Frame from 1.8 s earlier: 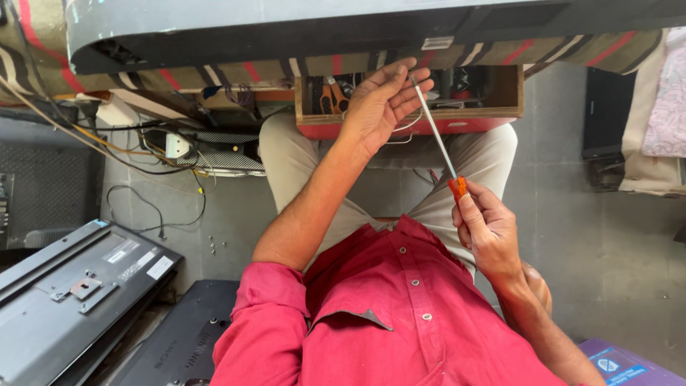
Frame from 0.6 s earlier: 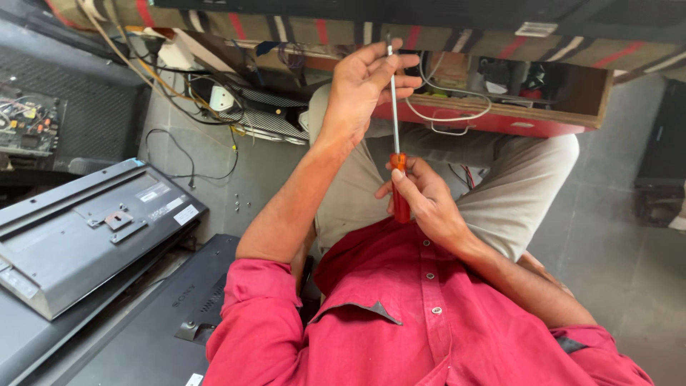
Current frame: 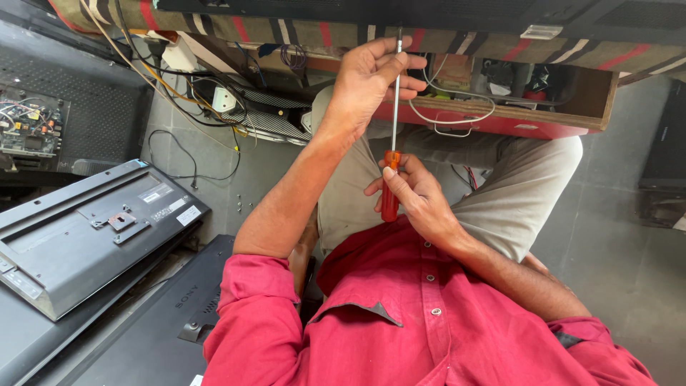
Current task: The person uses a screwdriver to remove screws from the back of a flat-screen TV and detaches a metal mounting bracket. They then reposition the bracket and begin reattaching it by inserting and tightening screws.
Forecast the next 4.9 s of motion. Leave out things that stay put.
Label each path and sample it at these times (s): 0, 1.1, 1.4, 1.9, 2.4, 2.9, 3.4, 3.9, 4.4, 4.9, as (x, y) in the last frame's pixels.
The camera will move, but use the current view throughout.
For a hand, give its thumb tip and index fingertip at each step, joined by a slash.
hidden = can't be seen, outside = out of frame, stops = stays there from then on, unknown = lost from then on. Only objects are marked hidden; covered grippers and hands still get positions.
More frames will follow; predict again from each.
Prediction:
screwdriver with orange-red handle: (394, 133) (375, 127) (375, 126) (378, 128) (385, 129) (384, 128) (392, 122) (396, 132) (368, 139) outside
left hand: (403, 55)/(410, 41) (399, 45)/(403, 42) (395, 55)/(401, 64) (401, 53)/(400, 64) (407, 50)/(404, 61) (404, 47)/(401, 56) (405, 47)/(408, 59) (402, 38)/(414, 54) (368, 11)/(370, 15) (630, 92)/(654, 87)
right hand: (389, 170)/(381, 165) (381, 110)/(370, 126) (383, 106)/(368, 116) (385, 100)/(370, 110) (387, 94)/(373, 111) (389, 99)/(375, 115) (391, 106)/(374, 118) (406, 93)/(381, 112) (381, 100)/(358, 111) outside

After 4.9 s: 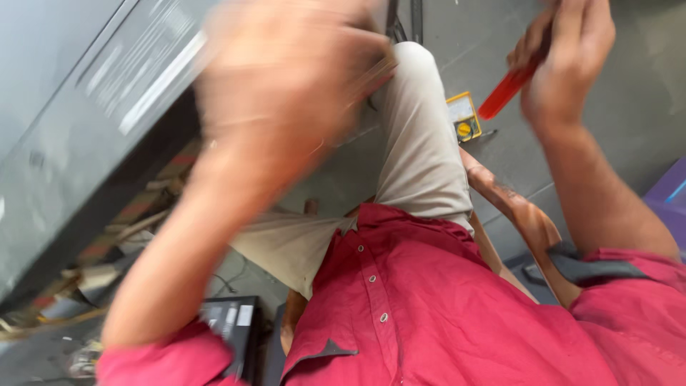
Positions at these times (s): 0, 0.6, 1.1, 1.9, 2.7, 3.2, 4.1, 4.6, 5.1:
screwdriver with orange-red handle: (541, 51) (461, 48) (443, 41) (435, 40) outside outside outside outside outside
left hand: (324, 74)/(330, 60) outside outside outside unknown
right hand: outside/(532, 27) (441, 25)/(457, 26) (420, 22)/(445, 9) (415, 32)/(430, 26) outside outside outside outside outside

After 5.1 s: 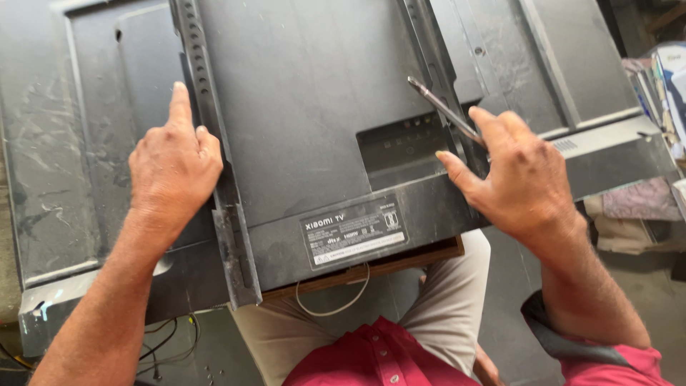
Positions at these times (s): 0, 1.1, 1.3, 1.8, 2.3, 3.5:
screwdriver with orange-red handle: (482, 142) (507, 224) (503, 226) (502, 233) (507, 261) (308, 273)
black metal mounting bracket: (212, 134) (205, 138) (203, 136) (189, 139) (214, 142) (215, 123)
black metal mounting bracket: (441, 70) (448, 105) (447, 108) (443, 120) (411, 81) (411, 81)
left hand: (202, 134)/(171, 88) (220, 130)/(180, 94) (217, 132)/(177, 96) (203, 131)/(161, 92) (219, 122)/(179, 84) (212, 111)/(193, 86)
right hand: (447, 158)/(479, 111) (452, 211)/(493, 174) (449, 210)/(491, 174) (447, 216)/(487, 179) (430, 233)/(461, 190) (266, 280)/(267, 230)

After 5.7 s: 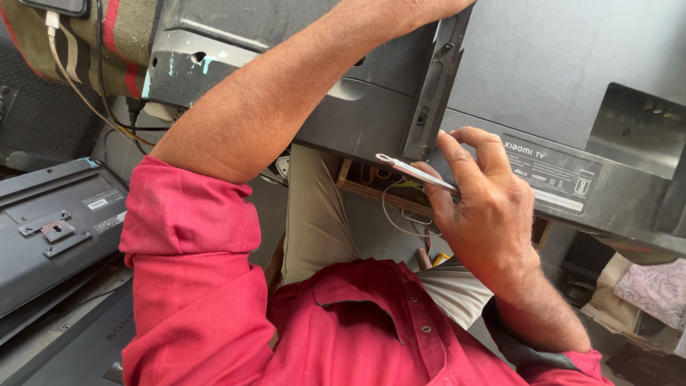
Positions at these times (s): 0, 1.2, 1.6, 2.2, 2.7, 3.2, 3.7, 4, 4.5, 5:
screwdriver with orange-red handle: (459, 191) hidden (306, 228) (289, 273) (232, 208) (211, 193) (205, 193) (204, 194) (191, 191) (190, 191)
bunch of silver screws: hidden (197, 214) (197, 214) (197, 214) (197, 214) (197, 214) (199, 207) (200, 202) (203, 195) (204, 194)
right hand: (422, 172)/(442, 135) (410, 205)/(408, 184) (300, 236)/(301, 225) (279, 301)/(280, 274) (229, 214)/(230, 213) (204, 198)/(207, 199) (198, 199)/(202, 200) (198, 200)/(201, 200) (183, 195)/(187, 200) (186, 198)/(188, 201)

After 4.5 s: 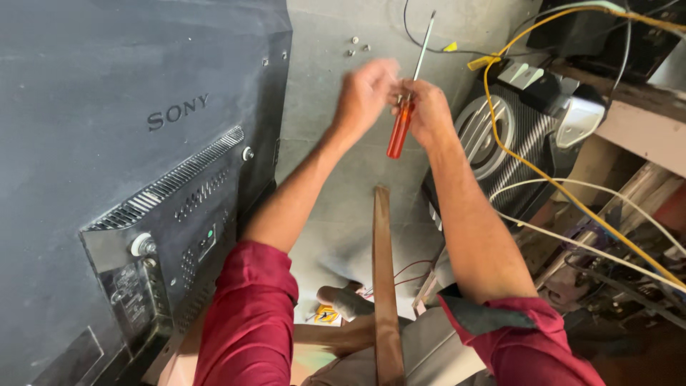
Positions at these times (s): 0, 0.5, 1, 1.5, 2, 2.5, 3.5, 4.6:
screwdriver with orange-red handle: (413, 88) (416, 90) (419, 87) (417, 93) (491, 140) (640, 361) outside outside
bunch of silver screws: (402, 100) (406, 106) (410, 96) (407, 103) hidden hidden outside outside
left hand: (401, 52)/(406, 43) (368, 27)/(373, 17) (417, 78)/(423, 69) (378, 30)/(376, 17) (462, 97)/(474, 100) (570, 279)/(575, 285) outside outside
right hand: (403, 70)/(392, 73) (400, 80)/(393, 80) (410, 59)/(396, 62) (406, 72)/(395, 86) (474, 136)/(465, 124) (618, 375)/(641, 362) outside outside

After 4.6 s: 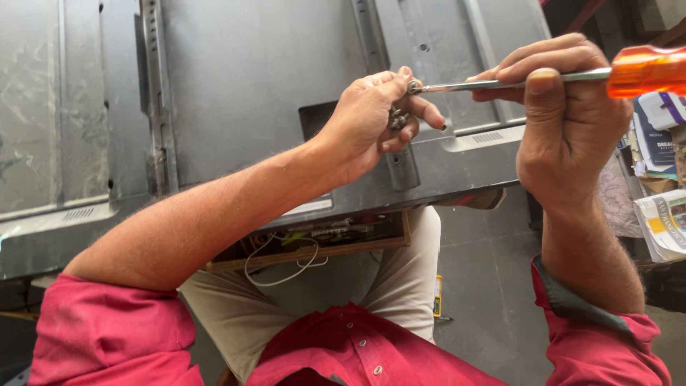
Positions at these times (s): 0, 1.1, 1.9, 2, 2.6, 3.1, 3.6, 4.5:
screwdriver with orange-red handle: (584, 76) (453, 129) (457, 79) (457, 79) (444, 96) (454, 106) (449, 104) (430, 106)
black metal mounting bracket: (375, 59) (375, 59) (375, 59) (375, 59) (375, 59) (375, 59) (392, 106) (389, 108)
bunch of silver screws: (398, 119) (386, 148) hidden hidden hidden hidden hidden hidden
silver screw with washer: (414, 87) hidden (407, 104) (406, 104) (408, 123) (399, 159) (396, 161) (394, 164)
left hand: (403, 67)/(416, 91) (391, 93)/(405, 119) (403, 107)/(412, 110) (402, 107)/(411, 110) (403, 124)/(414, 132) (404, 139)/(414, 140) (403, 139)/(397, 144) (403, 142)/(394, 147)
right hand: (545, 80)/(519, 79) (400, 112)/(396, 112) (434, 88)/(427, 92) (431, 90)/(425, 96) (457, 91)/(448, 105) (438, 109)/(436, 123) (424, 118)/(426, 126) (417, 128)/(419, 131)

